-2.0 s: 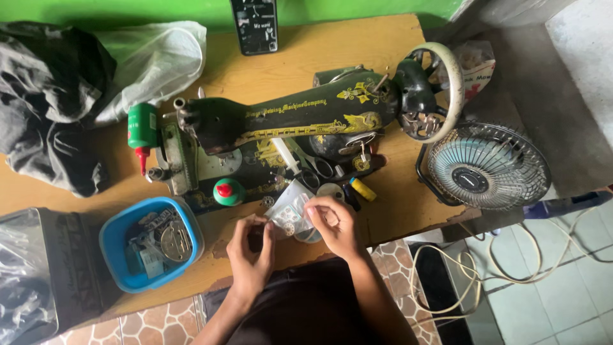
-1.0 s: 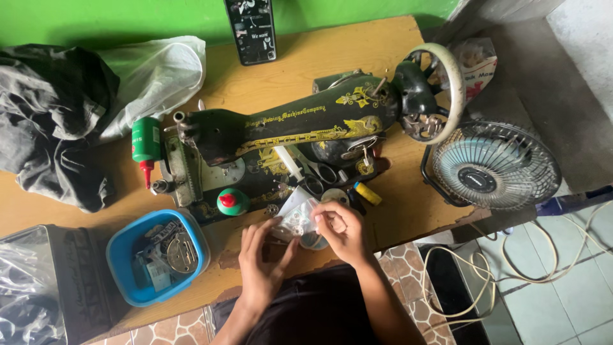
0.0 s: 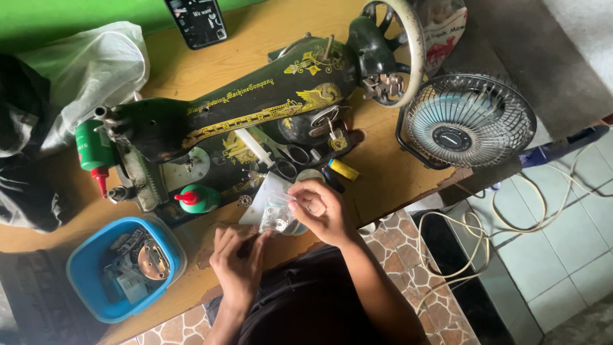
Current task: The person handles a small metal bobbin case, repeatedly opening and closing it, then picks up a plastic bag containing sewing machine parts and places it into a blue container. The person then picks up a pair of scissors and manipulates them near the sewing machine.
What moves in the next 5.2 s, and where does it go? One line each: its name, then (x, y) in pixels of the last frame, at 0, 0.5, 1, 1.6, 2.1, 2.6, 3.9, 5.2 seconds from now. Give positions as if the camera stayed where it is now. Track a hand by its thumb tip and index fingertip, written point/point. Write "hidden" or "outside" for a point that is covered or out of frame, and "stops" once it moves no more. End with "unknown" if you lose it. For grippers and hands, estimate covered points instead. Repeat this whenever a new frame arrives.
small clear plastic bag of parts: (278, 213) (279, 211) (269, 212) (274, 225) (279, 224) (285, 222) (279, 232) (282, 236)
left hand: (268, 234)/(257, 230) (267, 234)/(259, 230) (254, 231)/(246, 224) (256, 237)/(247, 237) (262, 240)/(255, 235) (264, 239)/(261, 231) (278, 255)/(273, 249) (270, 251)/(263, 247)
right hand: (293, 208)/(294, 193) (295, 203)/(294, 193) (291, 212)/(286, 193) (287, 222)/(284, 220) (301, 219)/(296, 210) (303, 224)/(300, 212) (291, 238)/(292, 209) (290, 242)/(284, 227)

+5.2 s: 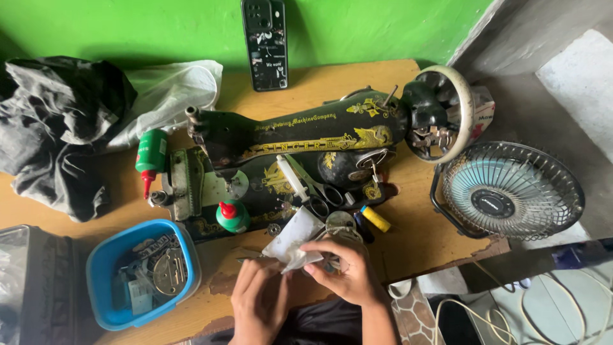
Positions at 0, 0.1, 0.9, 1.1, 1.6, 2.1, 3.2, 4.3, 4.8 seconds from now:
left hand: (285, 273)/(280, 266) (287, 273)/(281, 267) (286, 267)/(284, 254) (290, 264)/(282, 251) (282, 268)/(276, 262) (297, 276)/(283, 251) (305, 280)/(291, 248) (294, 268)/(283, 259) (289, 267)/(276, 251)
right hand: (308, 267)/(304, 249) (308, 264)/(307, 255) (318, 249)/(314, 246) (322, 249)/(315, 245) (316, 262)/(319, 250) (319, 255)/(311, 249) (317, 252)/(319, 230) (309, 256)/(314, 255) (305, 259)/(311, 259)

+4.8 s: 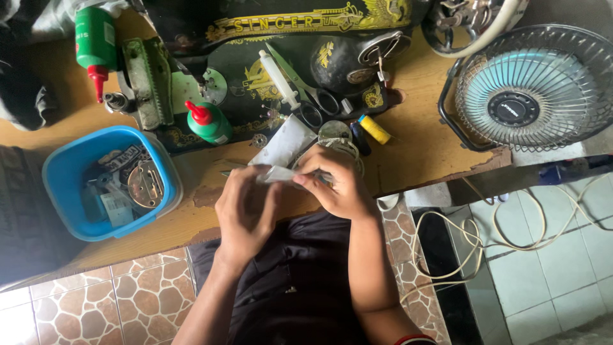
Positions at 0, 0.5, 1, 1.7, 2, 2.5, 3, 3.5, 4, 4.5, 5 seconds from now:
small clear plastic bag of parts: (279, 175) (281, 175) (285, 176) (282, 185) (277, 176) (272, 170) (275, 163) (288, 167) (284, 175) (283, 178) (277, 187)
left hand: (276, 187)/(262, 168) (275, 186)/(243, 166) (266, 187)/(240, 164) (279, 198)/(259, 176) (274, 196)/(265, 185) (269, 191)/(250, 182) (269, 186)/(244, 165) (263, 186)/(238, 169) (263, 190)/(259, 176) (268, 189)/(249, 154) (260, 188)/(257, 184)
right hand: (295, 178)/(301, 178) (295, 176)/(313, 179) (301, 173)/(300, 160) (303, 179)/(297, 174) (297, 178)/(294, 170) (287, 188)/(299, 179) (302, 168)/(302, 158) (311, 163)/(308, 151) (305, 169)/(302, 163) (306, 173)/(305, 167) (287, 186)/(296, 180)

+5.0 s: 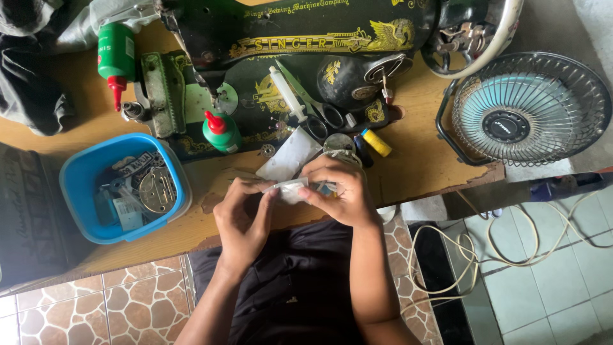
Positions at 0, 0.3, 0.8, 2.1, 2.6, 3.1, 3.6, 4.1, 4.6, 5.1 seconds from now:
small clear plastic bag of parts: (290, 191) (295, 198) (298, 195) (299, 179) (301, 179) (302, 180) (309, 190) (308, 190) (297, 192) (289, 198)
left hand: (274, 191)/(271, 187) (279, 195)/(268, 180) (280, 193)/(277, 183) (296, 198)/(287, 167) (283, 194)/(283, 188) (288, 194)/(280, 182) (296, 202)/(286, 175) (297, 198)/(294, 192) (280, 189)/(274, 187) (268, 188)/(269, 190)
right hand: (299, 190)/(307, 184) (306, 184)/(313, 185) (303, 185)/(309, 182) (317, 179)/(313, 165) (315, 185)/(315, 165) (315, 181)/(316, 163) (312, 186)/(314, 176) (317, 190)/(319, 178) (312, 187)/(322, 192) (307, 191)/(320, 198)

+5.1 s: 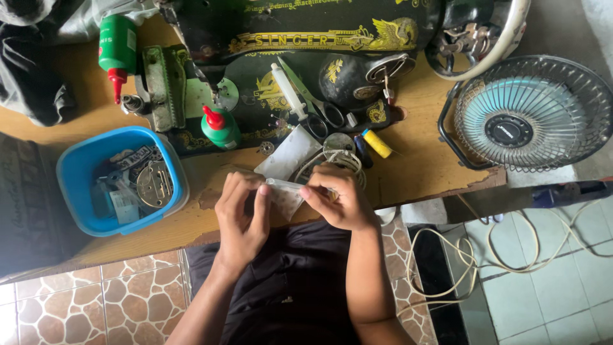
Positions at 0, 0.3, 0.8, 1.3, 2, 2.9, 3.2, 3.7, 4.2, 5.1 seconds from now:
small clear plastic bag of parts: (285, 196) (287, 189) (288, 180) (293, 190) (291, 182) (282, 183) (289, 193) (303, 178) (303, 181) (290, 182)
left hand: (265, 185)/(265, 188) (274, 190)/(265, 185) (277, 191)/(265, 179) (283, 199)/(277, 189) (296, 206)/(276, 162) (273, 186)/(266, 173) (270, 187)/(264, 195) (288, 198)/(279, 189) (278, 194)/(260, 165) (267, 193)/(265, 196)
right hand: (304, 190)/(317, 197) (304, 185)/(310, 192) (309, 182)/(321, 190) (301, 189)/(308, 186) (306, 180)/(308, 179) (290, 199)/(296, 180) (296, 190)/(299, 183) (318, 174)/(318, 164) (303, 184)/(306, 182) (303, 183)/(301, 167)

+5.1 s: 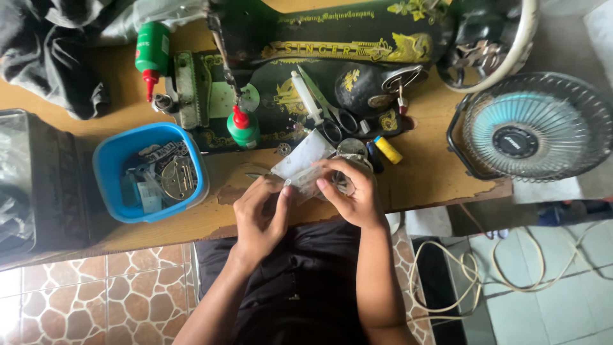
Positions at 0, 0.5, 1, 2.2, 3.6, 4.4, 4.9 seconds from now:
small clear plastic bag of parts: (306, 182) (288, 179) (177, 170) (180, 159) stops
thin metal tweezers: (259, 172) hidden hidden (278, 182) (309, 194) hidden hidden
shiny slotted metal part: hidden hidden hidden hidden hidden (368, 146) (348, 116)
left hand: (287, 189)/(285, 191) (261, 200)/(250, 194) (138, 178)/(115, 177) (263, 191)/(255, 186) (277, 203)/(289, 184) (340, 148)/(345, 136) (334, 146)/(330, 114)
right hand: (320, 182)/(319, 166) (296, 182)/(299, 163) (193, 217)/(176, 198) (298, 193)/(293, 185) (355, 179)/(354, 177) (361, 159)/(358, 140) (348, 118)/(343, 110)

